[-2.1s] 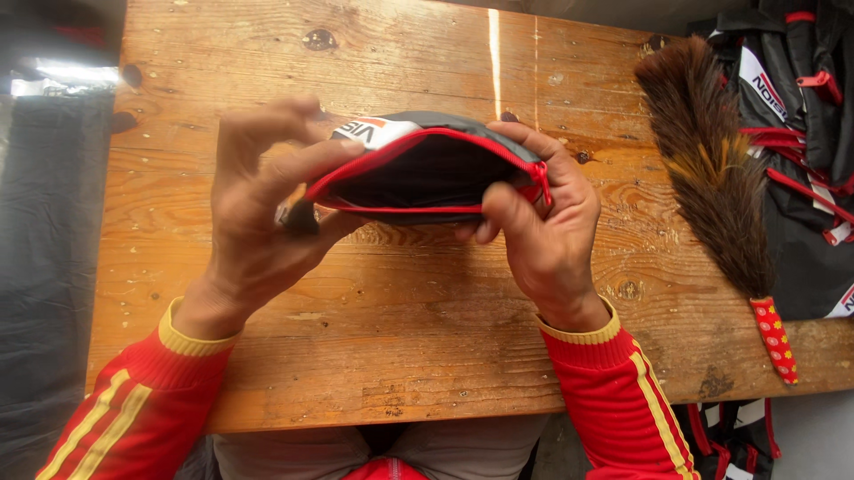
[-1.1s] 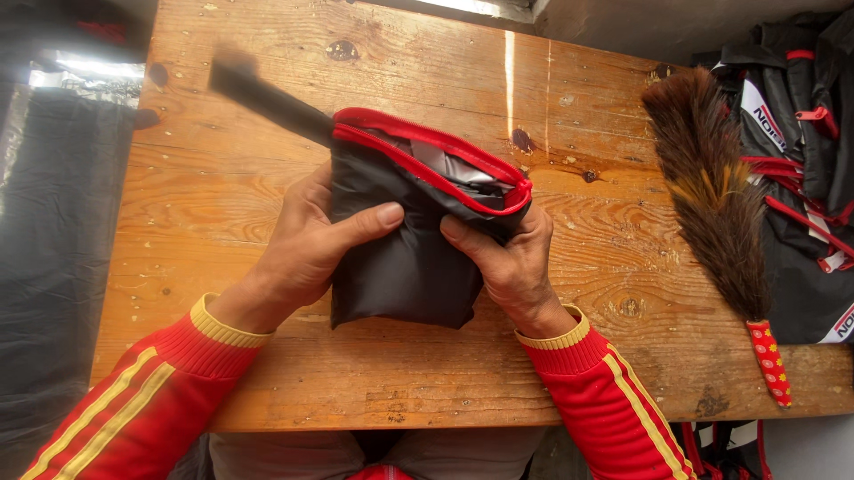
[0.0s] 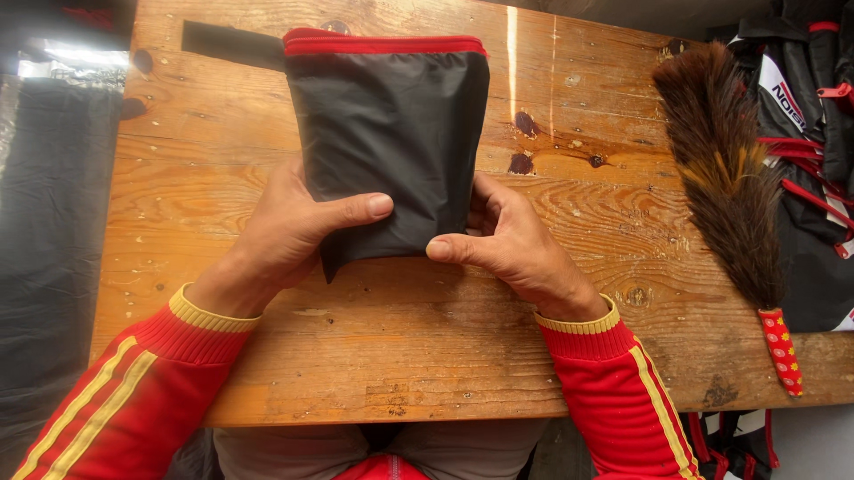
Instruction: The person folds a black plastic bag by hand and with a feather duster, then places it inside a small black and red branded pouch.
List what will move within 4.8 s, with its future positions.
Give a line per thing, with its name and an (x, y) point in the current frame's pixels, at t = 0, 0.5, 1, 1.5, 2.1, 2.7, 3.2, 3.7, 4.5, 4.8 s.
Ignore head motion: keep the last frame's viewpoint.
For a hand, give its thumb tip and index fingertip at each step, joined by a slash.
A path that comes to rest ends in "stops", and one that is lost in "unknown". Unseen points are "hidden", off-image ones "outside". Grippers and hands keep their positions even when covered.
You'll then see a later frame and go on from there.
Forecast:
black pouch with red zipper: (390, 147) (406, 187) (376, 201) (367, 225) (399, 163) (371, 197) (288, 186) (316, 199) (358, 213) (388, 239)
left hand: (388, 211)/(381, 171) (398, 251)/(403, 163) (351, 241)/(362, 169) (356, 201)/(369, 169) (423, 255)/(345, 128) (405, 293)/(330, 156) (302, 309)/(281, 266) (316, 322)/(301, 292) (234, 130)/(247, 136) (369, 177)/(349, 170)
right hand: (429, 249)/(424, 188) (456, 228)/(439, 178) (443, 264)/(441, 164) (408, 266)/(410, 210) (394, 297)/(438, 215) (357, 316)/(353, 314) (293, 316)/(286, 297) (356, 207)/(392, 228) (414, 210)/(485, 234) (433, 192)/(426, 207)

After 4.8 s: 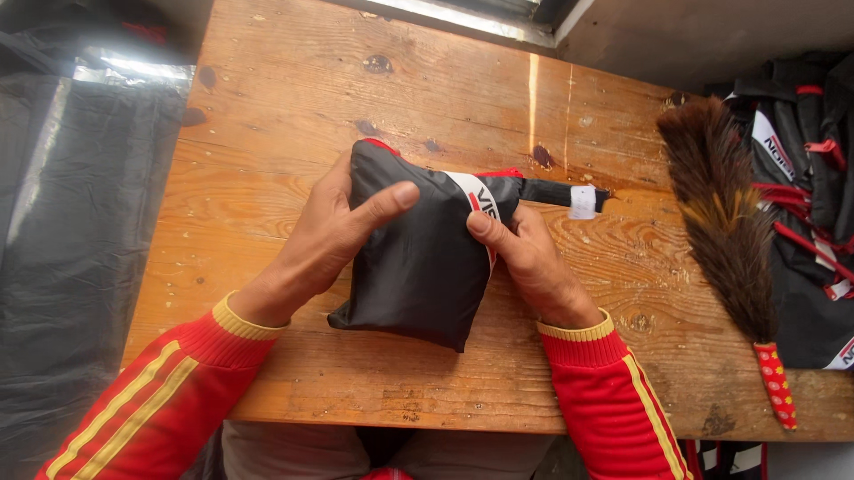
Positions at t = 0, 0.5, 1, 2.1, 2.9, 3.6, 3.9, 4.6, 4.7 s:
black pouch with red zipper: (423, 247) (440, 232) (454, 178) (444, 216) (461, 204) (452, 201) (473, 226) (487, 215) (487, 215)
left hand: (415, 190)/(393, 183) (456, 252)/(442, 213) (433, 252)/(420, 164) (436, 229)/(437, 216) (444, 239)/(439, 188) (439, 222)/(425, 198) (461, 254)/(456, 181) (470, 295)/(495, 250) (484, 324)/(506, 261)
right hand: (466, 208)/(457, 222) (488, 187)/(477, 193) (460, 237)/(474, 180) (462, 221)/(469, 182) (485, 198)/(485, 174) (466, 267)/(466, 188) (498, 273)/(507, 229) (680, 260)/(691, 236) (747, 330)/(784, 314)

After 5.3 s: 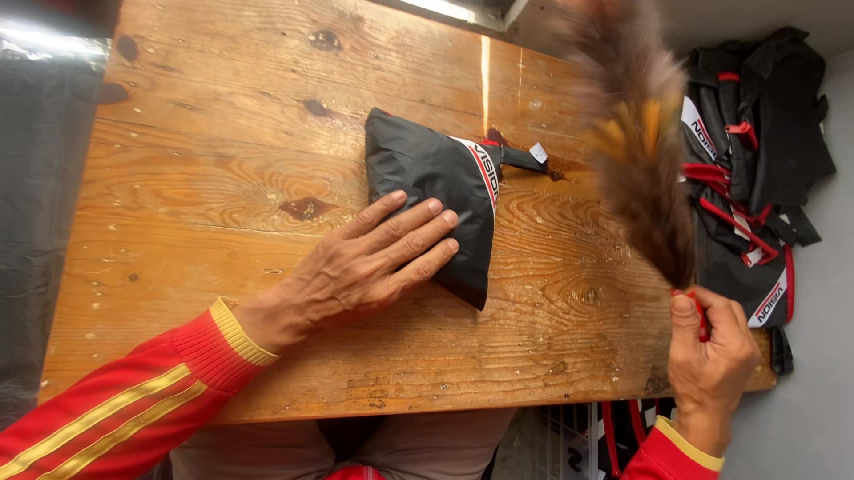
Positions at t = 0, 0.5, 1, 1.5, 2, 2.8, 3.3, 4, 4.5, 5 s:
black pouch with red zipper: (434, 200) (424, 193) (401, 149) (410, 152) (391, 114) (345, 125) (363, 122) (331, 92) (342, 86) (365, 83)
feather duster with red handle: (643, 153) (409, 189) (501, 58) (450, 120) (396, 232) (382, 83) (486, 36) (345, 258) (400, 119) (473, 73)
left hand: (421, 262)/(456, 247) (417, 263)/(439, 256) (394, 205)/(407, 208) (397, 204)/(409, 201) (336, 187)/(334, 147) (359, 163)/(336, 129) (364, 157)/(342, 131) (284, 120)/(302, 117) (273, 134)/(234, 103) (365, 173)/(297, 53)
right hand: (680, 307)/(687, 301) (584, 231)/(593, 224) (595, 185)/(602, 183) (571, 171)/(580, 168) (580, 225)/(572, 227) (512, 208)/(510, 223) (560, 167)/(557, 179) (494, 246)/(496, 257) (515, 220)/(519, 229) (550, 198)/(556, 221)

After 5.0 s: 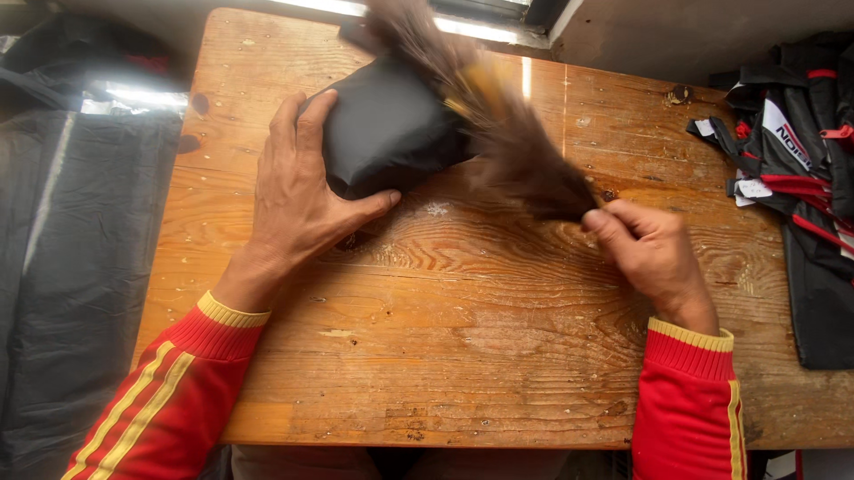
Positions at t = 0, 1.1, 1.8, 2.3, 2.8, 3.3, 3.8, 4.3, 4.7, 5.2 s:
black pouch with red zipper: (394, 123) (367, 149) (336, 118) (397, 159) (377, 133) (349, 114) (354, 91) (365, 112) (389, 137) (382, 139)
feather duster with red handle: (487, 113) (449, 150) (454, 99) (509, 114) (378, 280) (391, 288) (413, 202) (413, 165) (507, 115) (361, 271)
left hand: (395, 208)/(329, 102) (401, 217)/(356, 107) (296, 145)/(309, 123) (281, 155)/(354, 146) (290, 145)/(310, 148) (281, 154)/(334, 152) (322, 170)/(320, 143) (354, 213)/(310, 138) (354, 204)/(326, 126) (314, 158)/(353, 157)
right hand: (593, 224)/(602, 250) (565, 247)/(575, 264) (552, 239)/(553, 263) (623, 208)/(621, 215) (544, 280)/(539, 269) (556, 285)/(562, 290) (552, 265)/(556, 267) (538, 270)/(545, 280) (584, 228)/(593, 233) (527, 280)/(542, 296)

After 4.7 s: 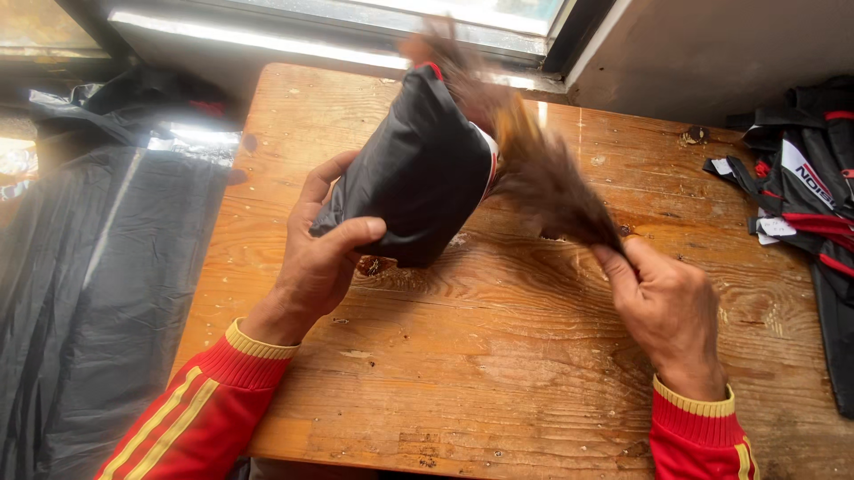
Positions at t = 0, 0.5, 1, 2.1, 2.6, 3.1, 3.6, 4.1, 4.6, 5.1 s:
black pouch with red zipper: (414, 173) (407, 175) (386, 158) (391, 178) (357, 146) (266, 125) (437, 205) (489, 307) (487, 300) (491, 295)
feather duster with red handle: (523, 153) (382, 293) (375, 294) (467, 175) (375, 354) (435, 254) (487, 211) stops
left hand: (380, 232)/(359, 163) (347, 191)/(381, 191) (328, 183)/(373, 186) (355, 232)/(344, 159) (331, 196)/(385, 201) (246, 196)/(307, 168) (402, 299)/(399, 222) (478, 323)/(482, 287) (464, 300)/(465, 293) (478, 359)/(482, 287)
right hand: (599, 260)/(609, 265) (541, 308)/(557, 324) (544, 311)/(552, 329) (594, 275)/(609, 296) (528, 327)/(552, 338) (557, 292)/(591, 304) (578, 311)/(574, 235) (517, 317)/(522, 283) (510, 311)/(525, 270) (518, 307)/(540, 259)

